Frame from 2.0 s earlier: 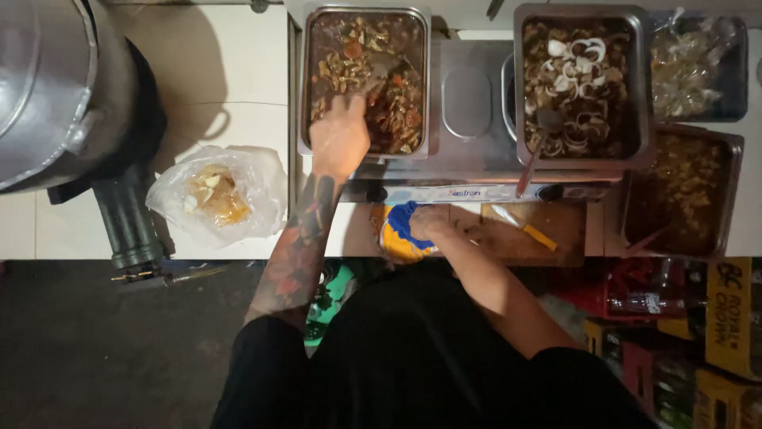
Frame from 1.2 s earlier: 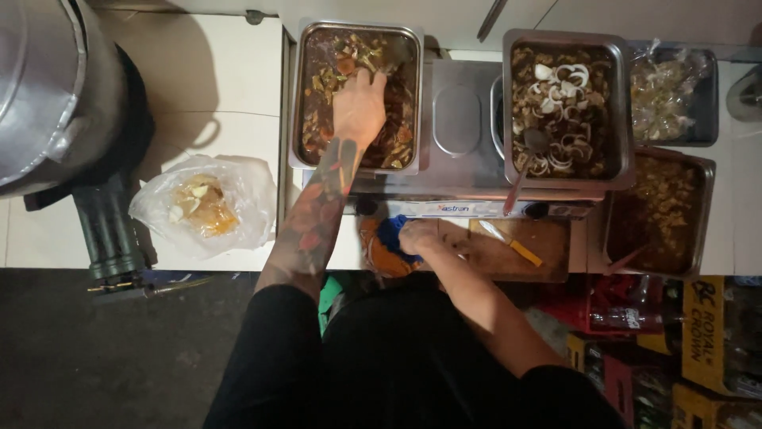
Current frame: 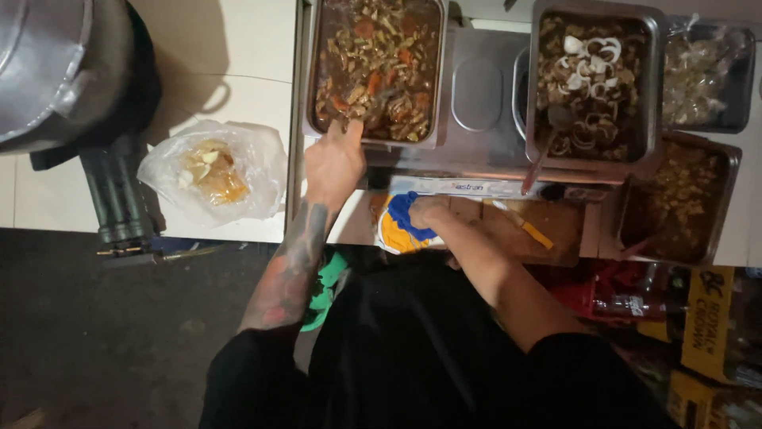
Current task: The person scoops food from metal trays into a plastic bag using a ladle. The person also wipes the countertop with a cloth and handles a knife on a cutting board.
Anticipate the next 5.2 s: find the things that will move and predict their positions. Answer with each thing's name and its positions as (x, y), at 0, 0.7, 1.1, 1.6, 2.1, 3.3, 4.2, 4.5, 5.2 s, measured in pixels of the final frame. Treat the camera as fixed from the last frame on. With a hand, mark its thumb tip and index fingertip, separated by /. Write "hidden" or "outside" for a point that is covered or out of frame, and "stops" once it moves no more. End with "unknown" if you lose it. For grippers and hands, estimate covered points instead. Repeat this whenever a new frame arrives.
long metal serving spoon: (363, 122) (358, 121) (326, 115) (321, 120) stops
blue cloth: (406, 214) (403, 213) (403, 216) (420, 214) (405, 222) (422, 216) stops
orange and white cloth: (396, 235) (396, 235) (396, 235) (386, 212) (339, 220) (375, 219) (371, 212) (374, 213) (367, 206)
left hand: (353, 139)/(355, 132) (339, 137)/(344, 131) (314, 163)/(308, 140) (414, 242)/(407, 229) (367, 246)/(357, 220) (261, 239)/(252, 236) (386, 240)/(380, 219) (387, 242)/(382, 219) (391, 238)/(377, 216)
right hand: (411, 212)/(418, 218) (414, 203)/(424, 203) (409, 212)/(418, 222) (437, 211)/(449, 210) (447, 231)/(451, 222) (430, 228)/(446, 214) (437, 240)/(426, 222) (435, 232)/(432, 225) (477, 256)/(487, 230)

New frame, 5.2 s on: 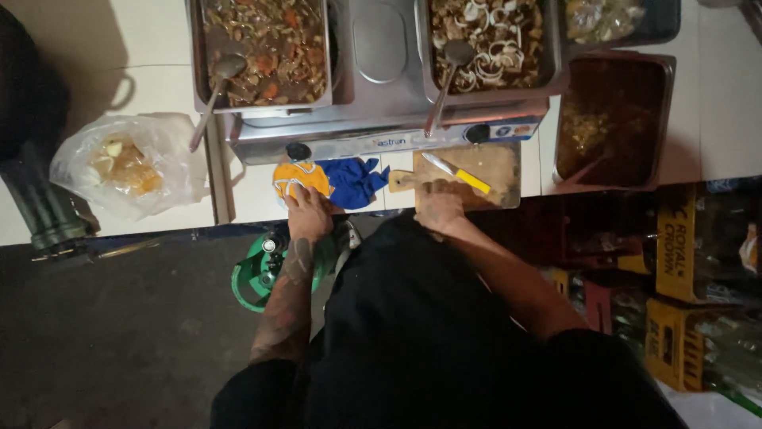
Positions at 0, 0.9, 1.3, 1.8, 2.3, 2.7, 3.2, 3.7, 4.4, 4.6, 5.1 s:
metal serving spoon: (588, 168) (588, 168) (588, 168) (588, 168) (586, 153) (553, 149) (593, 129) (612, 111) (561, 129) (588, 129) (617, 93)
metal tray of brown meat curry: (612, 122) (612, 122) (612, 122) (628, 116) (599, 122) (601, 121) (610, 118) stops
left hand: (325, 207)/(310, 187) (346, 200)/(338, 184) (435, 213)/(436, 199) (589, 183)/(588, 177) (600, 167)/(596, 162) (570, 171)/(562, 159) (608, 155)/(607, 130) (630, 146)/(628, 118) (582, 147)/(566, 140) (594, 161)/(588, 137) (632, 121)/(629, 98)
right hand: (413, 212)/(422, 186) (418, 206)/(423, 184) (468, 206)/(474, 206) (657, 191)/(670, 189) (646, 189)/(656, 181) (649, 189)/(657, 181) (657, 188)/(669, 182) (659, 190)/(670, 181) stops

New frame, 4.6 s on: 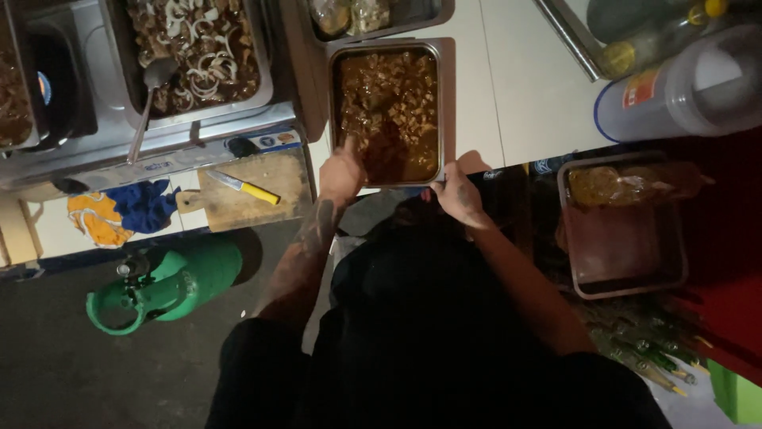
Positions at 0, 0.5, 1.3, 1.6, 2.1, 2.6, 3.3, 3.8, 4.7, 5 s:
metal serving spoon: (367, 126) (376, 88) (377, 135) (364, 150) stops
orange and white cloth: (96, 219) (96, 219) (96, 219) (96, 219) (96, 219) (96, 219) (96, 219) (55, 223) outside outside
left hand: (353, 163)/(350, 138) (369, 119)/(370, 94) (350, 175)/(355, 152) (331, 204)/(325, 189) (256, 259)/(249, 243) (199, 258)/(198, 240) (135, 244)/(126, 231) (83, 243)/(73, 229) outside outside
right hand: (432, 183)/(445, 175) (433, 185)/(446, 176) (435, 179)/(442, 175) (436, 180)/(449, 169) (311, 225)/(313, 216) (255, 213)/(265, 186) (254, 197)/(257, 181) (257, 198)/(265, 180) (266, 181)/(265, 180) (255, 177)/(262, 173)

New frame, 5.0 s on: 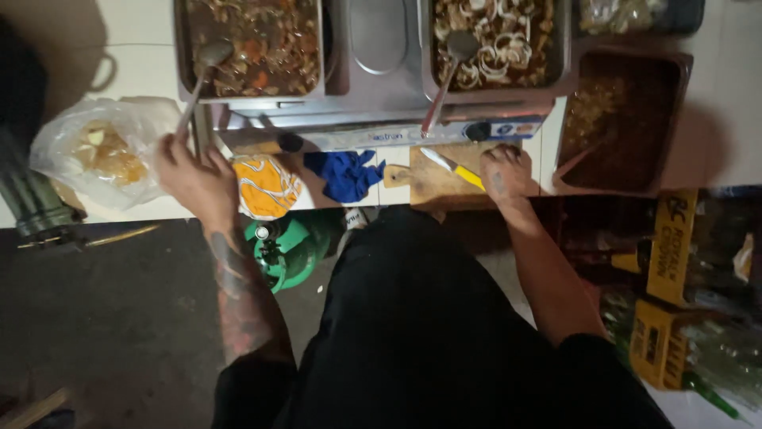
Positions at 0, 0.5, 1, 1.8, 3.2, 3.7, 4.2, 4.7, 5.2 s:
long metal serving spoon: (199, 83) (199, 83) (199, 83) (202, 67) (169, 94) stops
orange and white cloth: (265, 186) (265, 186) (265, 186) (265, 186) (317, 130) (298, 115) (308, 123) (323, 165) (270, 185)
metal tray of stew with carrots: (252, 48) (252, 48) (252, 48) (252, 48) (252, 48) (243, 43) (244, 50) (235, 30) (235, 30)
left hand: (210, 147)/(187, 133) (254, 155)/(239, 140) (254, 167)/(239, 152) (208, 111)/(197, 106) (329, 175)/(318, 150) (294, 191)/(291, 181) (291, 190)/(290, 184) (295, 182)/(282, 163) (240, 182)/(222, 170)
right hand: (482, 163)/(486, 160) (476, 163)/(486, 156) (522, 241)/(528, 236) (490, 181)/(508, 167) (327, 131)/(323, 135) (304, 79)/(301, 86) (309, 87)/(306, 92) (320, 145)/(317, 140) (339, 198)/(349, 181)

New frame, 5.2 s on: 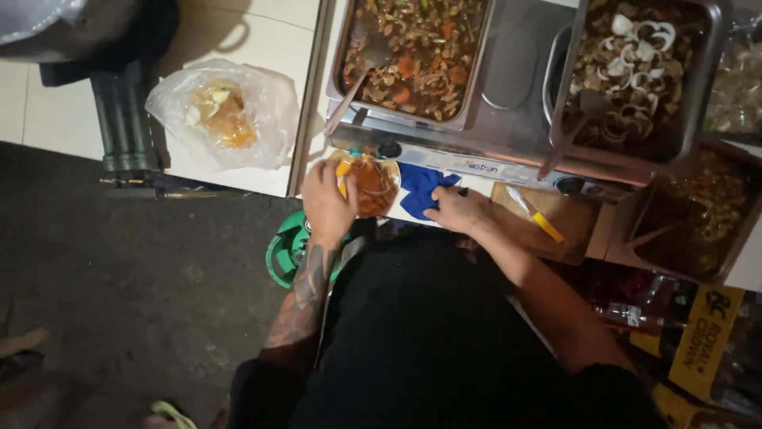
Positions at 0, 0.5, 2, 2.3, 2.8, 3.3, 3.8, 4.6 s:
long metal serving spoon: (357, 86) (365, 73) (406, 43) (372, 17) (354, 51) (348, 58) stops
orange and white cloth: (367, 185) (366, 183) (366, 183) (366, 183) (366, 183) (366, 175) (362, 170) (362, 169)
left hand: (351, 176)/(340, 161) (348, 121)/(341, 97) (381, 80)/(392, 59) (356, 56)/(359, 41) (341, 104)/(332, 80) (374, 194)/(366, 169) (384, 193)/(363, 164) (376, 189)/(373, 161)
right hand: (426, 215)/(437, 200) (436, 203)/(446, 198) (437, 197)/(443, 191) (436, 199)/(445, 190) (439, 197)/(445, 192) (439, 199)/(447, 192) (439, 196)/(446, 187) (437, 195)/(443, 186)

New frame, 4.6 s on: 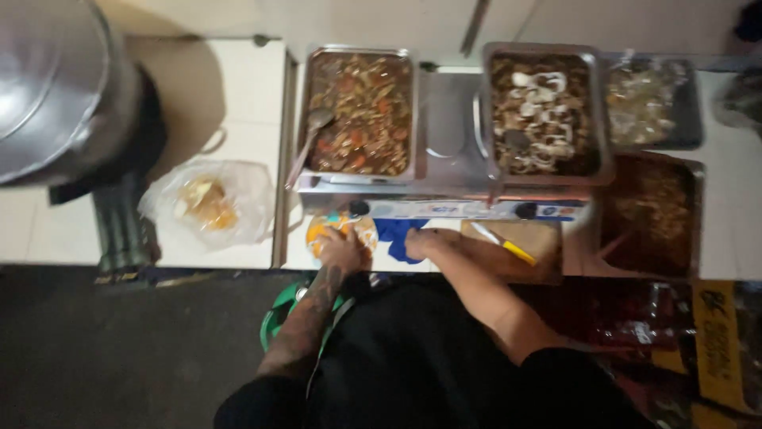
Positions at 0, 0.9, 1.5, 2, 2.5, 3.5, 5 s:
left hand: (356, 250)/(351, 225) (368, 256)/(351, 225) (364, 254)/(352, 224) (362, 250)/(352, 225) (363, 252)/(351, 224) (365, 257)/(350, 225) (168, 225)/(168, 228)
right hand: (413, 245)/(418, 237) (414, 247)/(417, 236) (415, 247)/(419, 235) (415, 246)/(419, 234) (415, 246)/(418, 236) (416, 242)/(421, 237) (397, 254)/(420, 240)

